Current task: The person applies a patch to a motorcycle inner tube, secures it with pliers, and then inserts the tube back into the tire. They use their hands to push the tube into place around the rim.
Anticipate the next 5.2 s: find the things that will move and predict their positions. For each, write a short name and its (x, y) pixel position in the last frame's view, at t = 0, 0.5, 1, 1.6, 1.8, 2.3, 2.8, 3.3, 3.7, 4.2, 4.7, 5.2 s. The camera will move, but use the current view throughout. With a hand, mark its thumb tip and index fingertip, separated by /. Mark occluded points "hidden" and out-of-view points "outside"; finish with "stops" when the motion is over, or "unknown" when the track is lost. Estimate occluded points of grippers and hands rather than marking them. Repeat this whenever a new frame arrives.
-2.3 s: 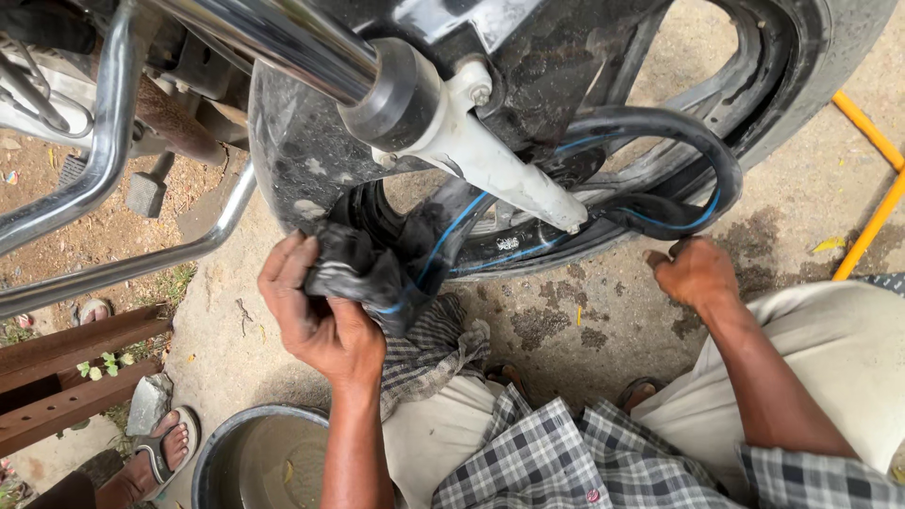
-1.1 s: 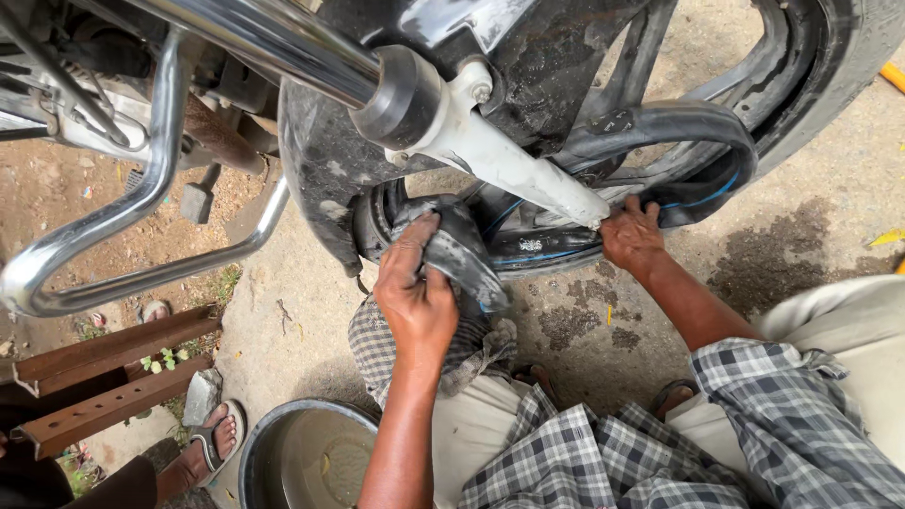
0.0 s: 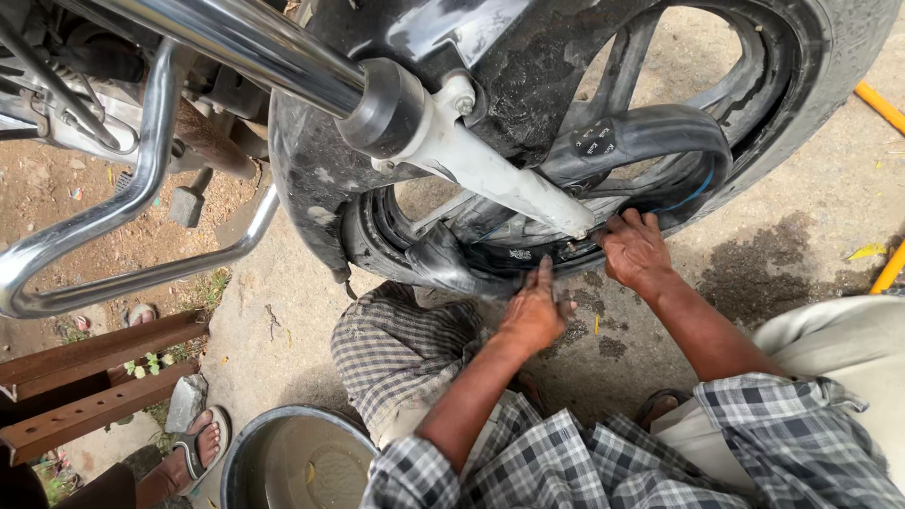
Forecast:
black inner tube with blue stripe: (566, 233) (580, 231) (598, 202) (598, 189) (597, 197) (601, 188) (588, 194) (579, 172) (587, 176) (604, 162) (613, 155) (627, 166)
left hand: (573, 313)/(548, 262) (533, 280)/(522, 250) (561, 273)/(546, 243) (570, 281)/(551, 237) (570, 280)/(550, 238) (558, 275)/(540, 237) (613, 323)/(583, 295) (534, 180)/(503, 165) (544, 150)/(505, 126) (537, 153)/(510, 132) (538, 156)/(504, 132) (536, 161)/(503, 135)
right hand: (613, 253)/(594, 239) (605, 256)/(588, 239) (636, 244)/(628, 224) (626, 226)/(604, 201) (629, 219)/(624, 199) (622, 249)/(598, 213) (608, 252)/(597, 233) (606, 262)/(597, 234) (591, 254)/(581, 237) (594, 249)/(588, 243) (593, 258)/(568, 235) (600, 248)/(596, 244)

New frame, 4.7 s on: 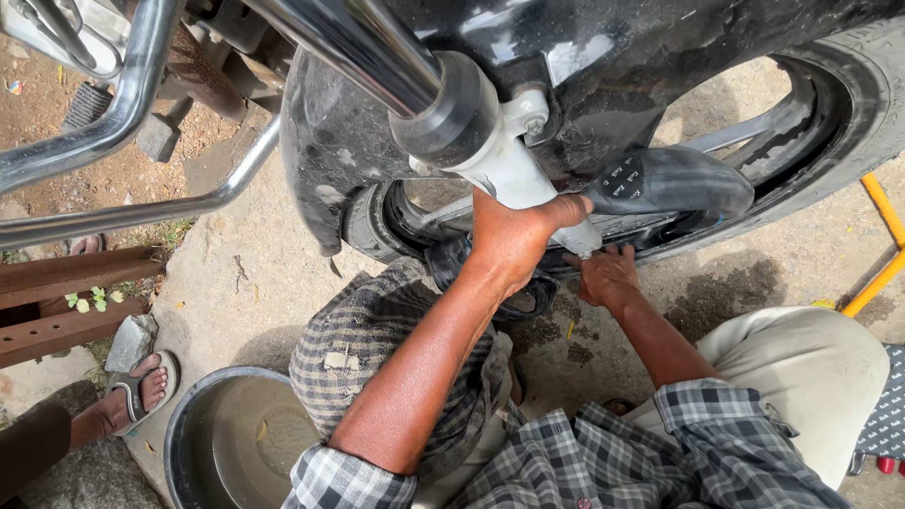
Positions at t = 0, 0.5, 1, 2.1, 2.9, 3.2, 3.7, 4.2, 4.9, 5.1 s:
black inner tube with blue stripe: (629, 195) (637, 205) (641, 202) (656, 205) (663, 213) (665, 223) (671, 211) (682, 211) (668, 206) (668, 201)
left hand: (585, 212)/(552, 176) (582, 216)/(549, 179) (584, 216)/(559, 203) (612, 214)/(602, 193) (611, 237)/(603, 217) (616, 237)/(604, 214) (609, 247)/(599, 226) (608, 257)/(599, 237) (613, 245)/(604, 227) (611, 239)/(604, 218)
right hand: (591, 293)/(568, 264) (597, 283)/(594, 277) (611, 240)/(604, 236) (600, 207)/(587, 208) (605, 223)/(590, 221) (632, 220)/(618, 224) (648, 191)/(627, 197) (664, 199)/(632, 203) (660, 215)/(637, 216) (670, 213)/(652, 214)

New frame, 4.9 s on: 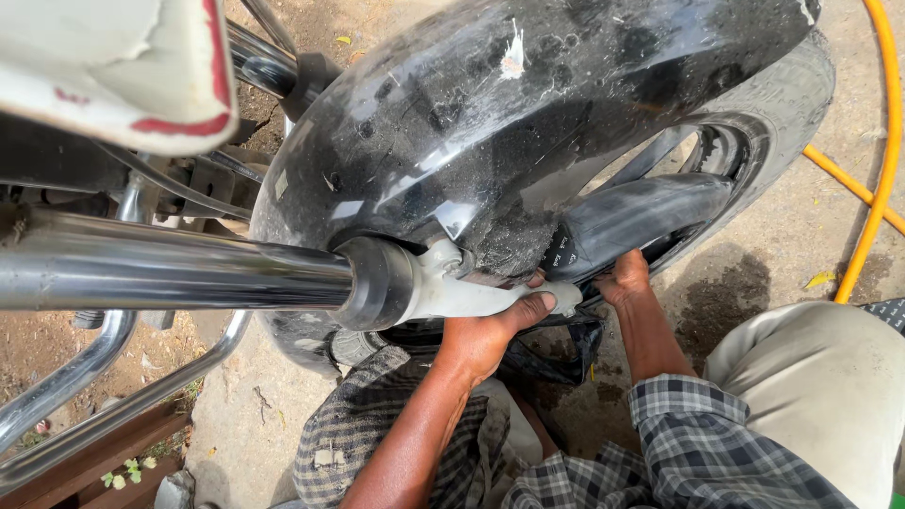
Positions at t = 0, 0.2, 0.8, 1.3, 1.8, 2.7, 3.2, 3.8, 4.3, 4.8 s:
black inner tube with blue stripe: (615, 230) (613, 226) (601, 240) (605, 239) (610, 230) (588, 226) stops
left hand: (551, 305)/(542, 285) (547, 302)/(539, 278) (544, 313)/(531, 286) (548, 304)/(537, 281) (548, 301)/(538, 278) (505, 293)/(497, 266) (565, 283)/(547, 259) (562, 299)/(533, 265) (561, 306)/(521, 282) (671, 373)/(659, 347)
right hand: (619, 230)/(601, 233) (629, 225)/(614, 227) (637, 223)/(631, 227) (624, 220)/(624, 240) (636, 216)/(620, 227) (851, 338)/(876, 337) (815, 397)/(828, 392) (800, 375)/(801, 370) outside (667, 351)/(668, 336)

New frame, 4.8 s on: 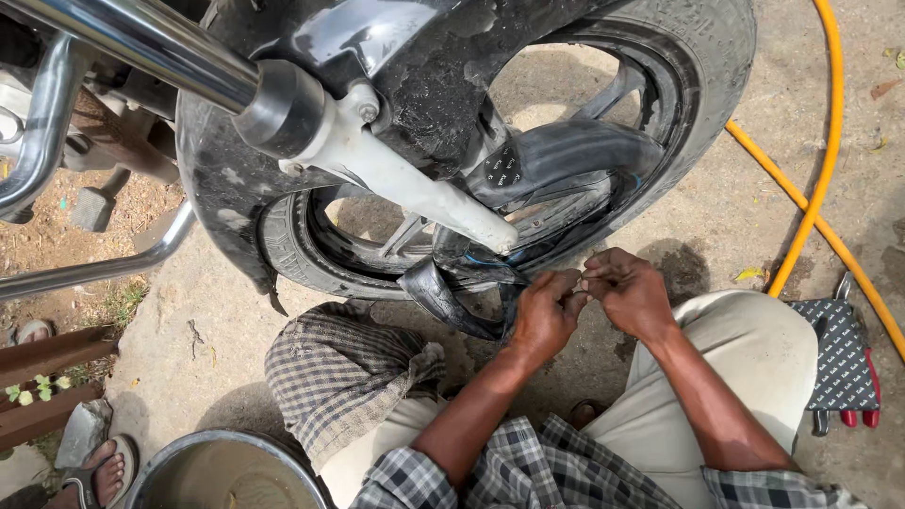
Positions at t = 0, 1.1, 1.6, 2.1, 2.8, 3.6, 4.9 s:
left hand: (588, 298)/(579, 274) (525, 224)/(526, 214) (526, 219)/(524, 218) (525, 219)/(530, 212) (532, 215)/(527, 209) (544, 234)/(527, 209) (540, 235)/(534, 203)

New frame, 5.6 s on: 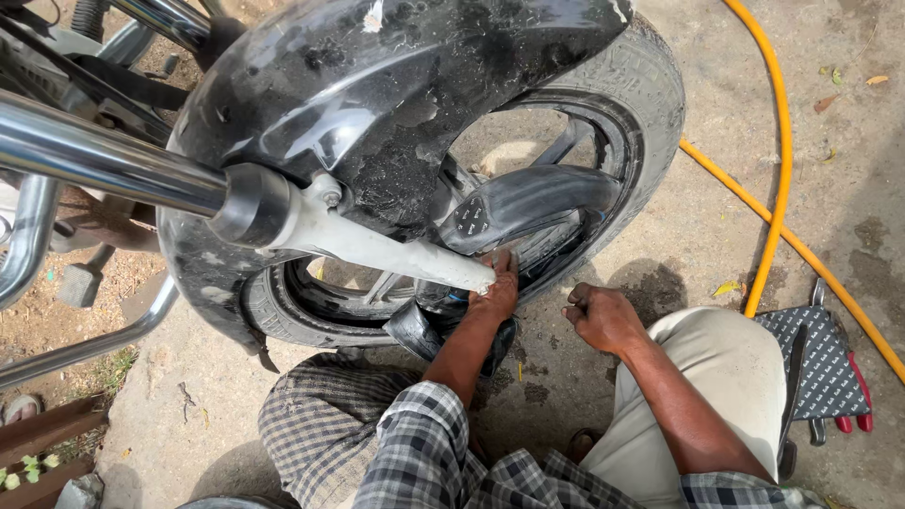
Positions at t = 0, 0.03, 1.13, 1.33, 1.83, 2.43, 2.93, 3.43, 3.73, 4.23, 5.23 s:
black inner tube with blue stripe: (506, 205) (506, 205) (236, 366) (97, 477) (52, 489) (263, 367) (353, 306) (352, 303) (383, 284) (395, 285) (398, 282)
motorcycle front wheel with tire: (460, 191) (460, 191) (460, 191) (460, 191) (460, 191) (460, 191) (460, 191) (460, 191) (460, 191) (460, 191) (419, 267)
left hand: (505, 292)/(509, 251) (509, 296)/(509, 255) (333, 418)/(347, 392) (312, 435)/(313, 384) (285, 380)/(279, 354) (348, 381)/(281, 332) (366, 376)/(363, 363) (390, 347)/(389, 324) (396, 349)/(393, 325) (404, 347)/(402, 320) (290, 322)/(304, 285)
right hand: (566, 308)/(575, 304) (566, 307)/(575, 302) (407, 360)/(404, 346) (301, 369)/(290, 350) (371, 374)/(366, 335) (371, 326)/(369, 301) (367, 349)/(363, 309) (396, 352)/(397, 323) (401, 356)/(396, 335) (433, 360)/(424, 335) (472, 358)/(478, 342)

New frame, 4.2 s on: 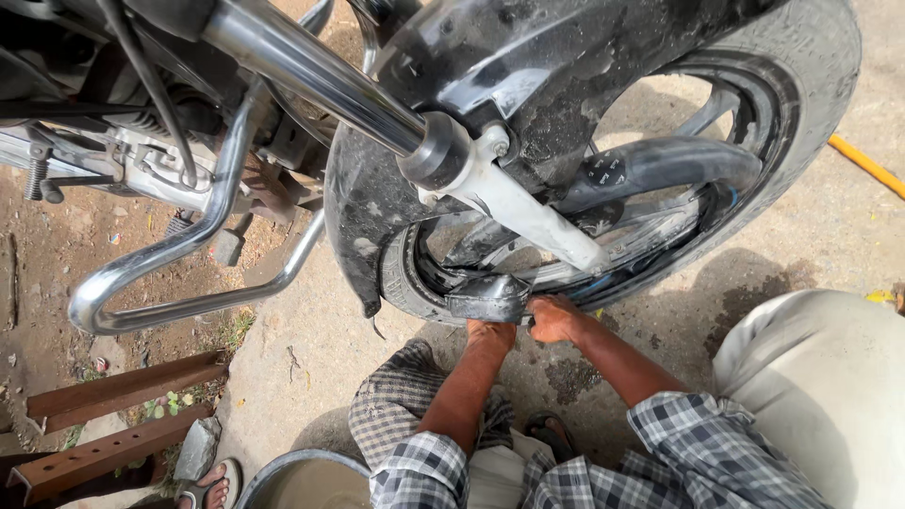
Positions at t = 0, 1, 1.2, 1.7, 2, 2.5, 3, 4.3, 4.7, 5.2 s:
black inner tube with blue stripe: (559, 233) (573, 206) (575, 202) (608, 207) (567, 222) (502, 243) (515, 243) (564, 229) (562, 236) (559, 241)
motorcycle front wheel with tire: (601, 177) (578, 215) (577, 201) (586, 197) (577, 193) (590, 188) stops
left hand: (509, 321)/(508, 297) (504, 234)/(493, 217) (504, 249)/(493, 228) (502, 251)/(483, 247) (500, 286)/(473, 276) (402, 293)/(395, 296) (385, 280)/(370, 265) (535, 317)/(537, 294) (506, 319)/(502, 307) (532, 344)/(520, 310)
right hand: (536, 337)/(527, 314) (577, 339)/(582, 326) (612, 325)/(623, 317) (716, 251)/(727, 252) (597, 309)/(611, 273) (551, 313)/(545, 279) (535, 319)/(533, 288) (532, 317)/(540, 309) (583, 321)/(570, 294) (594, 331)/(584, 306)

